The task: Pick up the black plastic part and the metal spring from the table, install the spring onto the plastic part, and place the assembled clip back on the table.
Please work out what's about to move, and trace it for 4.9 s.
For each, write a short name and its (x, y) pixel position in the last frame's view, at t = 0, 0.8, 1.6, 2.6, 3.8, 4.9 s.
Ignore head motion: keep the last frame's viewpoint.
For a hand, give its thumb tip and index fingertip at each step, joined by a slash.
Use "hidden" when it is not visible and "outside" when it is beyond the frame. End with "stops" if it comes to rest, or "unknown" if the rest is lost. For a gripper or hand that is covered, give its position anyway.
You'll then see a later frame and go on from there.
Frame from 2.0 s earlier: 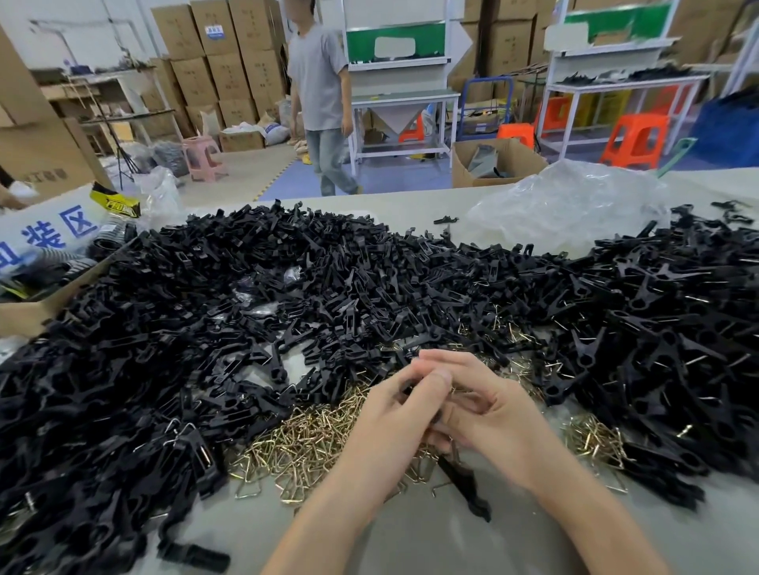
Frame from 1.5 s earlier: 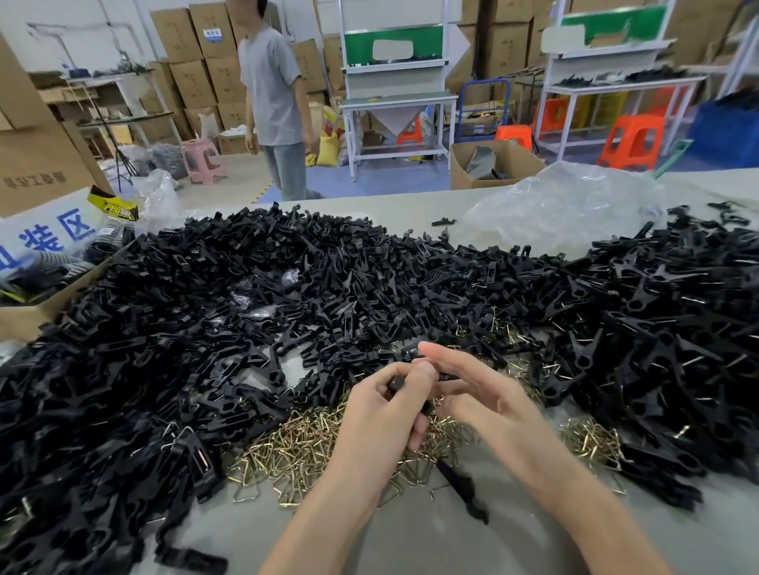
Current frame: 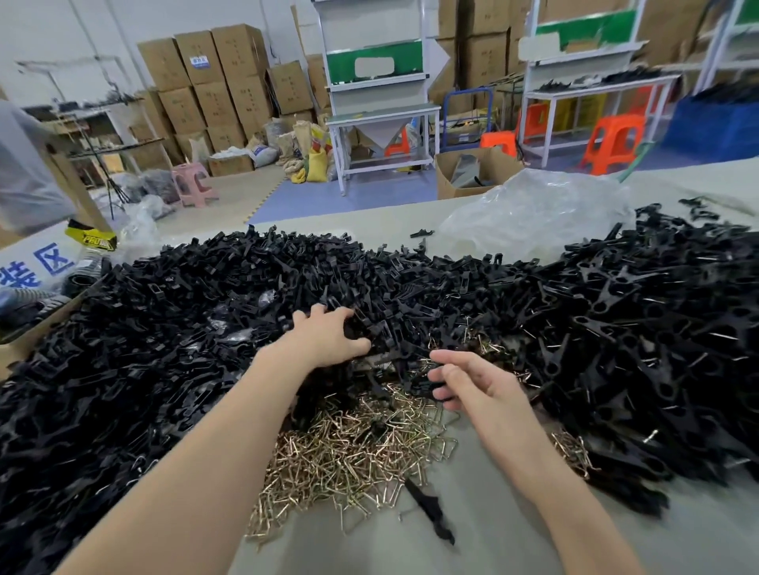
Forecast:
black plastic clip part: hidden (268, 382) (390, 393) (408, 380) (386, 400) (443, 360)
left hand: (367, 341)/(348, 310) (287, 359)/(286, 368) (379, 402)/(382, 393) (369, 390)/(376, 358) (369, 391)/(382, 382) (410, 450)/(395, 424)
right hand: (445, 369)/(429, 355) (442, 376)/(422, 364) (383, 406)/(375, 382) (405, 387)/(391, 368) (393, 407)/(366, 401) (447, 365)/(451, 345)

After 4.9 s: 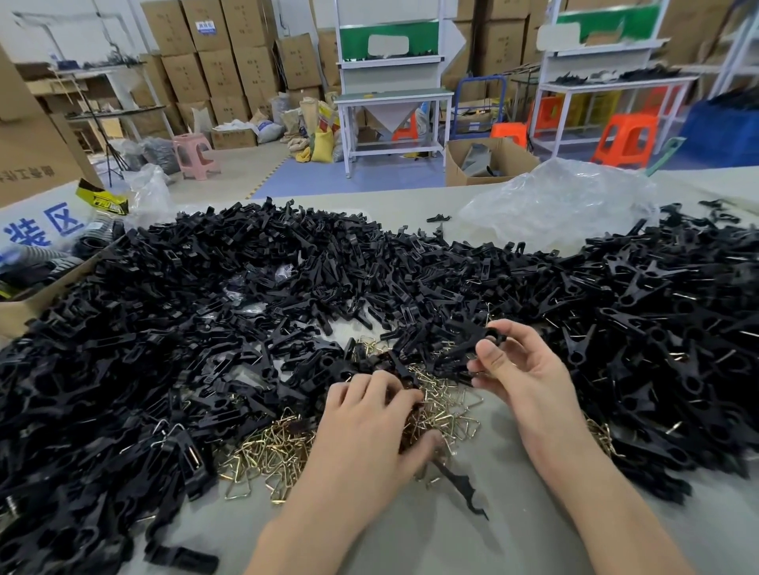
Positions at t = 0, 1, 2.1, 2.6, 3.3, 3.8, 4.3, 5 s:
black plastic clip part: (474, 341) (460, 353) (429, 369) (427, 375) (424, 409) (401, 401) (393, 390) (396, 389)
left hand: (438, 428)/(419, 403) (396, 374)/(409, 349) (404, 374)/(394, 339) (401, 378)/(395, 340) (443, 378)/(457, 365) (440, 383)/(461, 385) (422, 375)/(441, 396) (423, 361)/(431, 363)
right hand: (479, 347)/(482, 327) (468, 353)/(469, 334) (438, 385)/(435, 355) (433, 392)/(430, 364) (424, 398)/(403, 379) (415, 398)/(397, 380) (409, 402)/(407, 339) (400, 403)/(392, 374)

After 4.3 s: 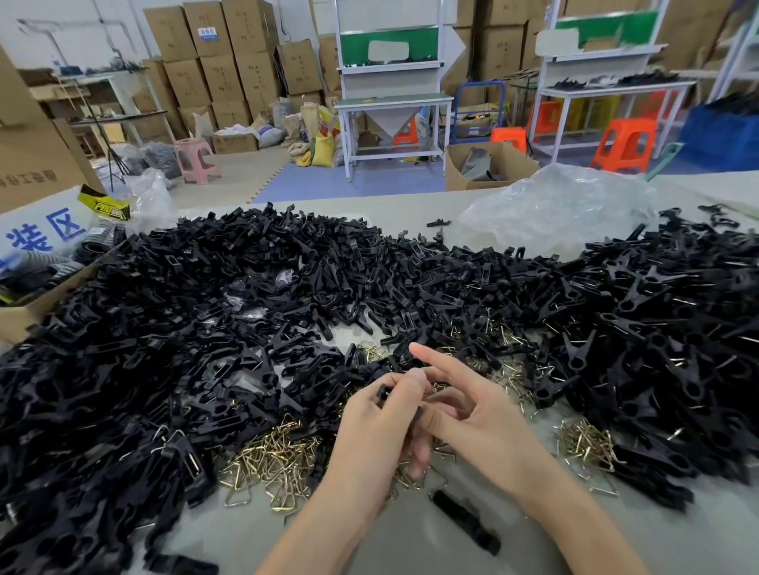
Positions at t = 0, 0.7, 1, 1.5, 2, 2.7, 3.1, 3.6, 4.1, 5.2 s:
black plastic clip part: (394, 396) (397, 395) (498, 316) hidden hidden hidden hidden hidden hidden hidden
black plastic clip part: hidden hidden hidden hidden hidden hidden hidden (383, 288) (344, 292) (460, 379)
left hand: (422, 382)/(441, 402) (423, 367)/(431, 369) (462, 400)/(450, 364) (290, 324)/(288, 309) (295, 288)/(250, 293) (417, 318)/(387, 273) (420, 330)/(401, 296) (387, 302)/(385, 287) (344, 294)/(349, 296) (460, 393)/(452, 387)
right hand: (409, 408)/(407, 345) (400, 409)/(393, 380) (513, 325)/(493, 331) (493, 342)/(474, 335) (479, 352)/(462, 339) (482, 349)/(473, 328) (482, 350)/(470, 331) (481, 364)/(468, 344) (488, 376)/(464, 360) (455, 389)/(428, 362)

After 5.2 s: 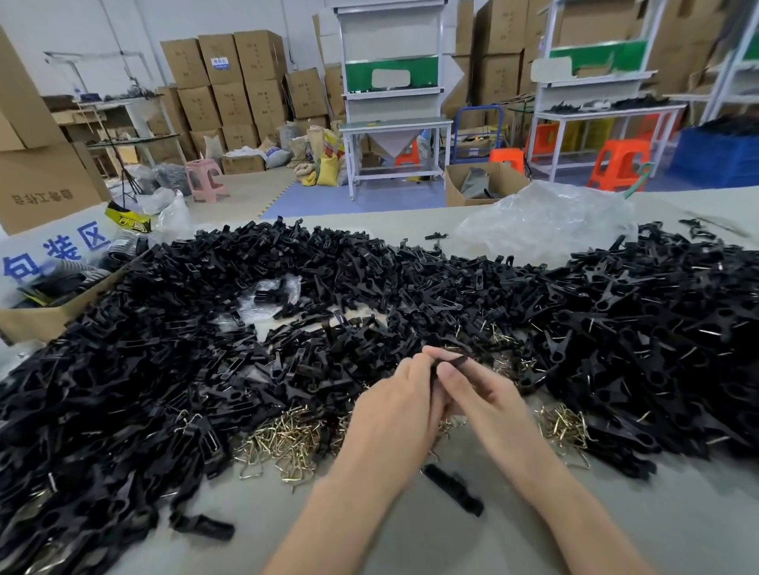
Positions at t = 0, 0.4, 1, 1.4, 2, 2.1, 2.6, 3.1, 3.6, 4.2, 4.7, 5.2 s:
black plastic clip part: (448, 363) (454, 354) (432, 361) (432, 361) (432, 357) (431, 356) (432, 358) (459, 337) (458, 338) (428, 366) (417, 375) (410, 376)
left hand: (449, 374)/(442, 371) (414, 368)/(416, 328) (414, 363)/(430, 339) (413, 368)/(421, 355) (412, 360)/(418, 354) (413, 361)/(418, 355) (409, 367)/(431, 352) (423, 396)/(419, 378) (417, 396)/(413, 398) (392, 358)/(399, 358) (396, 369)/(394, 377) (427, 379)/(422, 393)
right hand: (443, 370)/(421, 349) (453, 351)/(435, 342) (425, 371)/(410, 356) (430, 370)/(415, 357) (429, 365)/(418, 349) (430, 366)/(419, 348) (430, 368)/(420, 348) (452, 346)/(444, 327) (445, 357)/(447, 328) (417, 384)/(420, 348) (414, 389)/(413, 361) (413, 397)/(401, 365)

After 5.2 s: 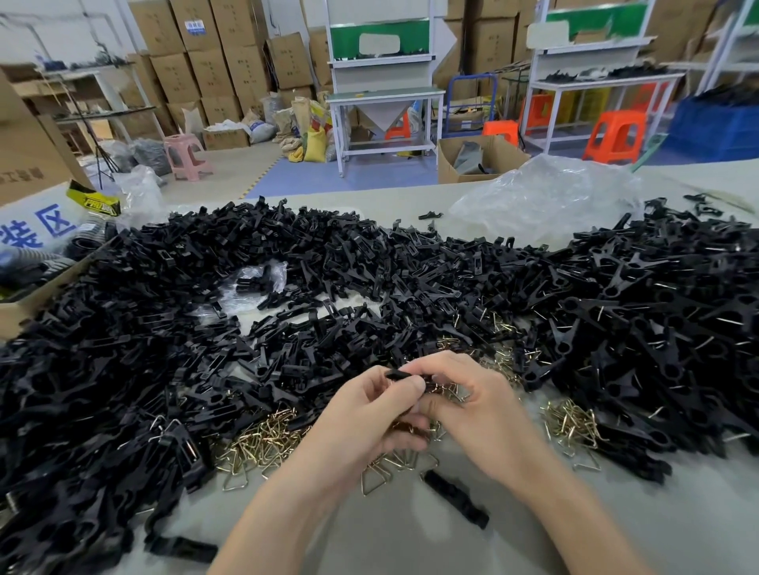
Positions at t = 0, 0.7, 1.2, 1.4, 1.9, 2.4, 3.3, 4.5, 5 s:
black plastic clip part: (406, 377) (395, 384) (403, 391) (533, 292) hidden hidden hidden hidden hidden
black plastic clip part: hidden hidden hidden hidden hidden hidden hidden (424, 361) (443, 350)
left hand: (425, 380)/(419, 392) (425, 371)/(439, 387) (444, 380)/(448, 371) (434, 369)/(431, 347) (339, 353)/(331, 319) (340, 352)/(339, 338) (351, 331)/(355, 322) (401, 351)/(415, 349) (391, 351)/(400, 343)
right hand: (409, 398)/(396, 367) (400, 412)/(392, 341) (416, 413)/(392, 386) (506, 310)/(512, 284) (467, 343)/(455, 326) (465, 348)/(450, 331) (462, 351)/(446, 336) (423, 372)/(405, 360) (455, 342)/(434, 338)

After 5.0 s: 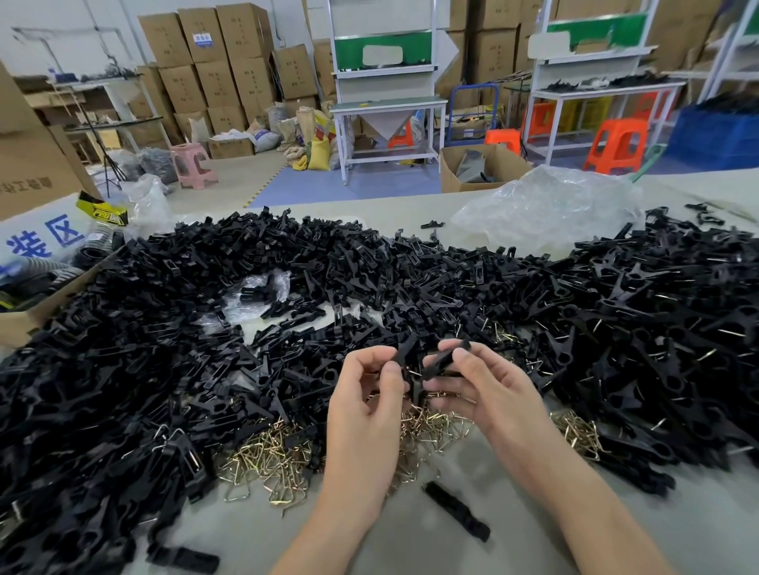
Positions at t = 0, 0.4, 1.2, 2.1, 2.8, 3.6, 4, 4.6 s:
black plastic clip part: (445, 360) (453, 365) (451, 363) (421, 366) (427, 379) (466, 355) (436, 362) (429, 374)
brass wire spring: hidden hidden hidden hidden hidden hidden (398, 369) (414, 374)
left hand: (393, 362)/(402, 354) (396, 360)/(413, 356) (397, 370)/(388, 342) (407, 371)/(410, 361) (408, 376)/(427, 364) (407, 387)/(415, 381) (389, 363)/(395, 357) (410, 366)/(411, 380)
right hand: (456, 353)/(435, 348) (450, 367)/(440, 357) (447, 369)/(440, 333) (426, 382)/(420, 342) (430, 387)/(419, 347) (469, 353)/(469, 333) (437, 371)/(438, 344) (427, 382)/(425, 355)

